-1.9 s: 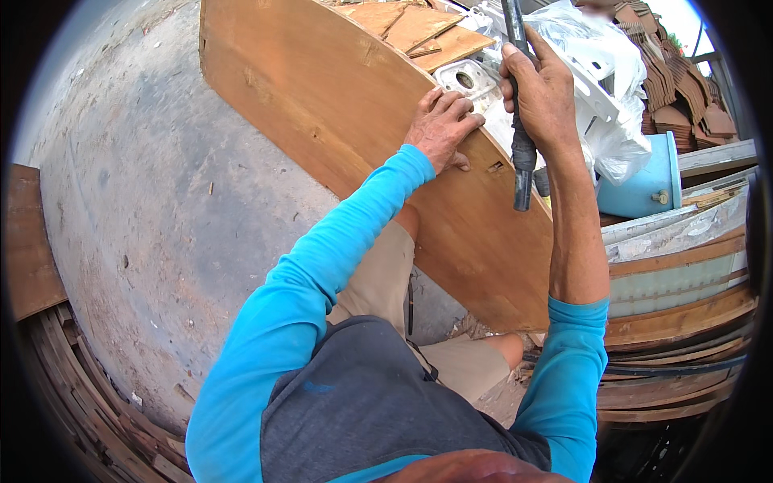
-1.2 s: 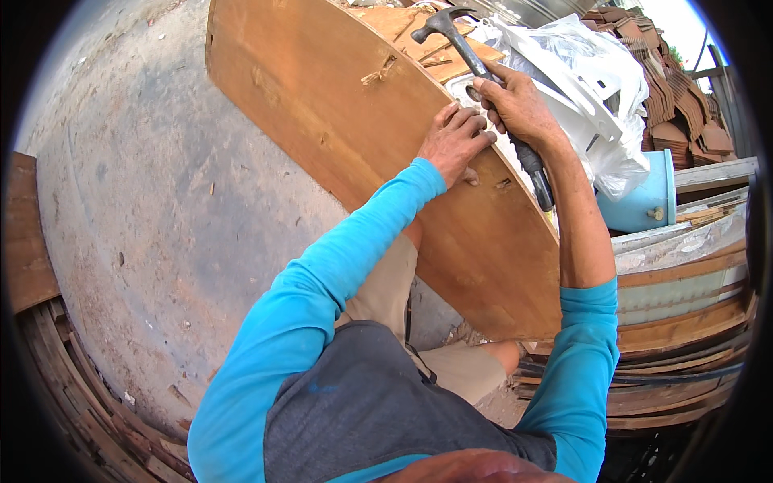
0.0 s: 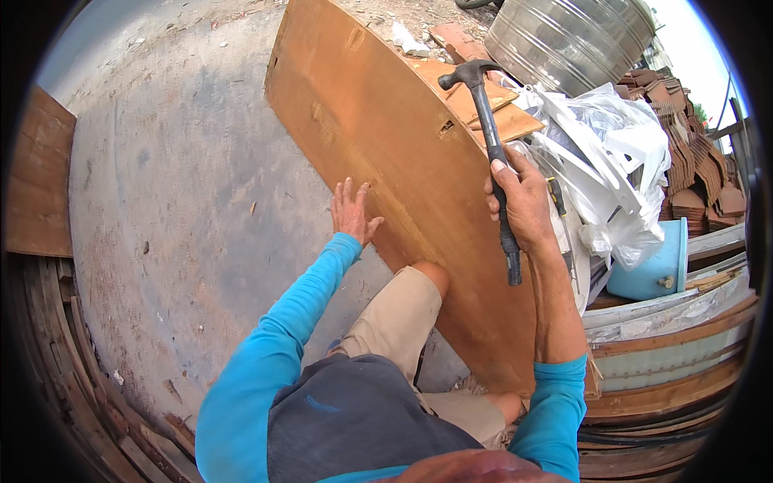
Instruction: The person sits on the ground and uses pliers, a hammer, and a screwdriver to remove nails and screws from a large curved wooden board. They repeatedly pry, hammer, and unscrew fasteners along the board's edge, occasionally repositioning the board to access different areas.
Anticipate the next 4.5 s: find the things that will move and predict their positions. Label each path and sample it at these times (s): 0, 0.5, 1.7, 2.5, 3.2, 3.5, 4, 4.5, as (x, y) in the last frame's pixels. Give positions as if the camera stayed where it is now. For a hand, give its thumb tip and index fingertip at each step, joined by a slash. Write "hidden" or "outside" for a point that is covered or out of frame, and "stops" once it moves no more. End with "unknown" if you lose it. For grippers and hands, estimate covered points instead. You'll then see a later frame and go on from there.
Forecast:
large brown wooden board: (411, 187) (411, 187) (411, 187) (411, 187) (413, 181) (417, 193) (432, 237) (429, 218)
claw hammer with black grip: (495, 155) (446, 31) (436, 34) (429, 66) (545, 231) (536, 243) (527, 248) (542, 245)
left hand: (379, 221)/(364, 184) (300, 259)/(269, 228) (299, 260)/(268, 228) (300, 260)/(268, 228) (269, 264)/(252, 256) (288, 360)/(272, 346) (257, 370)/(239, 363) (263, 179)/(249, 170)
right hand: (495, 162)/(494, 145) (441, 20)/(436, 22) (424, 22)/(427, 24) (422, 66)/(430, 62) (535, 261)/(549, 259) (530, 262)/(544, 261) (523, 260)/(538, 263) (535, 265)/(546, 263)

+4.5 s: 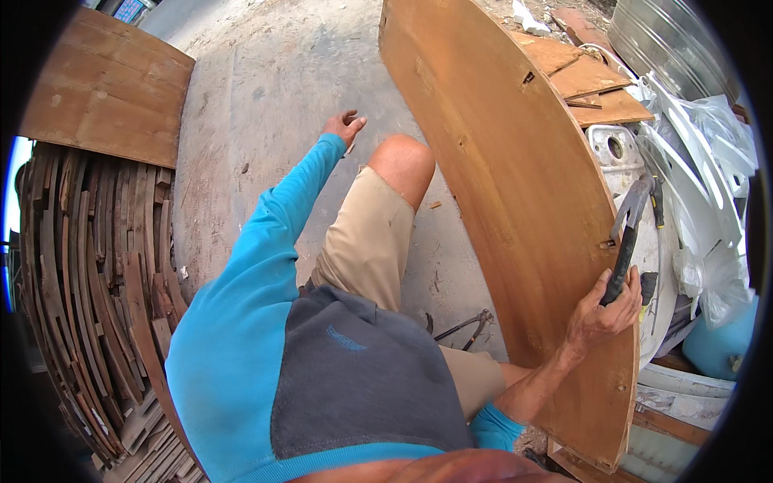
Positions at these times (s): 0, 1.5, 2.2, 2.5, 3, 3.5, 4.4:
large brown wooden board: (522, 193) (486, 92) (478, 77) (481, 76) (480, 76) (486, 89) (502, 157)
claw hammer with black grip: (626, 248) outside outside outside outside (577, 98) (498, 320)
left hand: (362, 120)/(352, 112) (494, 7)/outside outside outside/(477, 0) outside outside outside
right hand: (612, 271)/(625, 274) outside outside outside outside (541, 110)/(548, 121) (496, 323)/(487, 328)

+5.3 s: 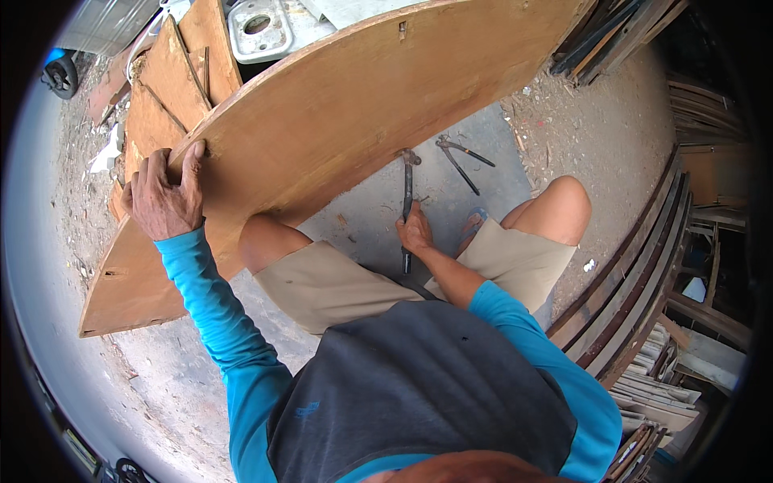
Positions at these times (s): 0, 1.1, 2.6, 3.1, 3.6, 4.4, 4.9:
large brown wooden board: (335, 123) (396, 101) (406, 94) (406, 94) (378, 103) (392, 90) (483, 76)
short screwdriver with yellow and black handle: outside outside outside outside hidden hidden (547, 45)
left hand: (196, 148)/(167, 156) (300, 98)/(235, 73) (312, 91)/(263, 62) (316, 88)/(269, 62) (319, 83)/(267, 55) (321, 87)/(278, 57) (467, 30)/outside
right hand: (400, 219)/(411, 207) (402, 179)/(405, 173) (513, 10)/(515, 6) (514, 10)/(515, 10) (403, 182)/(405, 173) outside (562, 57)/(549, 43)

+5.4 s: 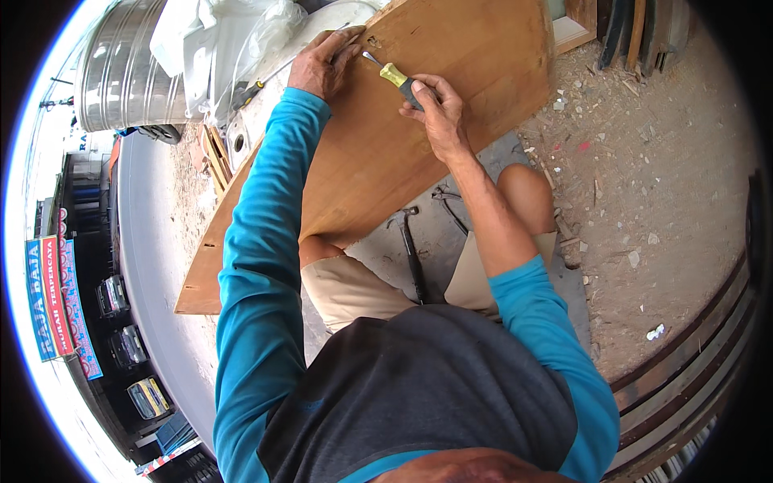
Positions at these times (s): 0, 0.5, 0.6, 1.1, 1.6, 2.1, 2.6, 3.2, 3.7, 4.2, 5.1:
large brown wooden board: (356, 151) (356, 152) (356, 154) (353, 151) (354, 147) (357, 145) (348, 159) (344, 168) (347, 162) (349, 154) (355, 145)
short screwdriver with yellow and black handle: (396, 77) (398, 74) (397, 74) (402, 72) (400, 68) (393, 71) (389, 79) (389, 73) (402, 71) (399, 67) (409, 64)
left hand: (360, 47)/(360, 28) (355, 46)/(358, 30) (354, 46)/(356, 31) (357, 47)/(359, 33) (359, 45)/(362, 29) (351, 47)/(354, 33) (345, 45)/(339, 26) (357, 50)/(342, 30) (360, 48)/(342, 30) (356, 49)/(340, 29) (370, 53)/(350, 34)
right hand: (418, 84)/(412, 83) (398, 92)/(406, 80) (396, 94)/(410, 74) (400, 89)/(402, 66) (399, 77)/(395, 79) (390, 78)/(385, 89) (386, 85)/(377, 97) (376, 83)/(369, 92) (391, 75)/(378, 89) (392, 76)/(386, 84) (410, 71)/(417, 68)

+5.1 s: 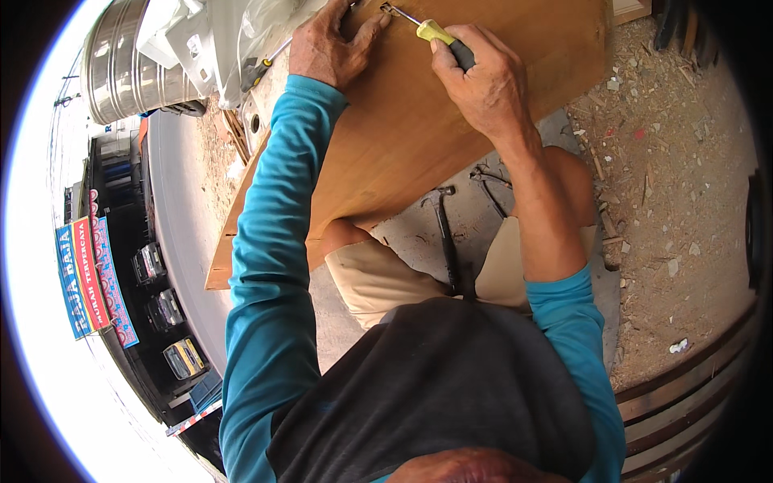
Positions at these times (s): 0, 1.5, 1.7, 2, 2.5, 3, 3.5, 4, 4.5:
large brown wooden board: (374, 133) (373, 136) (375, 138) (376, 138) (378, 139) (371, 137) (371, 137) (375, 136) (362, 144)
short screwdriver with yellow and black handle: (435, 35) outside outside outside outside (484, 3) (421, 46) (421, 42) (404, 48)
left hand: (385, 20)/outside (394, 14)/(369, 7) (398, 18)/(369, 4) (397, 19)/(368, 5) (398, 18)/(367, 5) (393, 17)/outside (368, 10)/outside (364, 10)/outside (351, 11)/outside
right hand: (438, 43)/(447, 38) outside outside outside outside (482, 10)/(496, 2) (420, 66)/(429, 69) (416, 54)/(428, 60) (407, 64)/(408, 68)

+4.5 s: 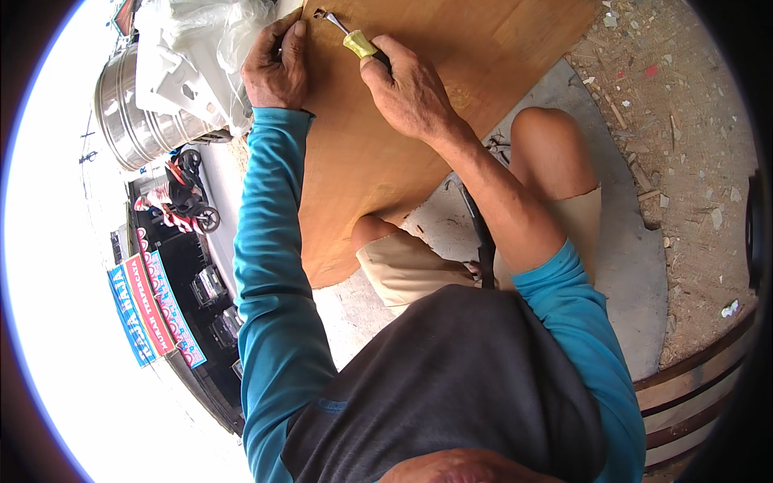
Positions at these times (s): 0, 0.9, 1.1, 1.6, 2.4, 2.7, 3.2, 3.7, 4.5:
short screwdriver with yellow and black handle: (359, 45) (353, 44) (360, 37) (369, 34) (373, 32) (374, 33) outside outside hidden
left hand: (300, 27)/(294, 17) (295, 26)/(285, 17) (294, 25)/(285, 17) (299, 25)/(291, 17) (306, 25)/(300, 13) (308, 23)/(301, 12) (290, 26)/(277, 20) (285, 24)/(283, 13) (282, 26)/(281, 15)
right hand: (364, 59)/(372, 61) (363, 64)/(370, 42) (374, 55)/(378, 38) (375, 49)/(379, 23) (378, 41)/(374, 18) (373, 48)/(377, 30) outside outside outside

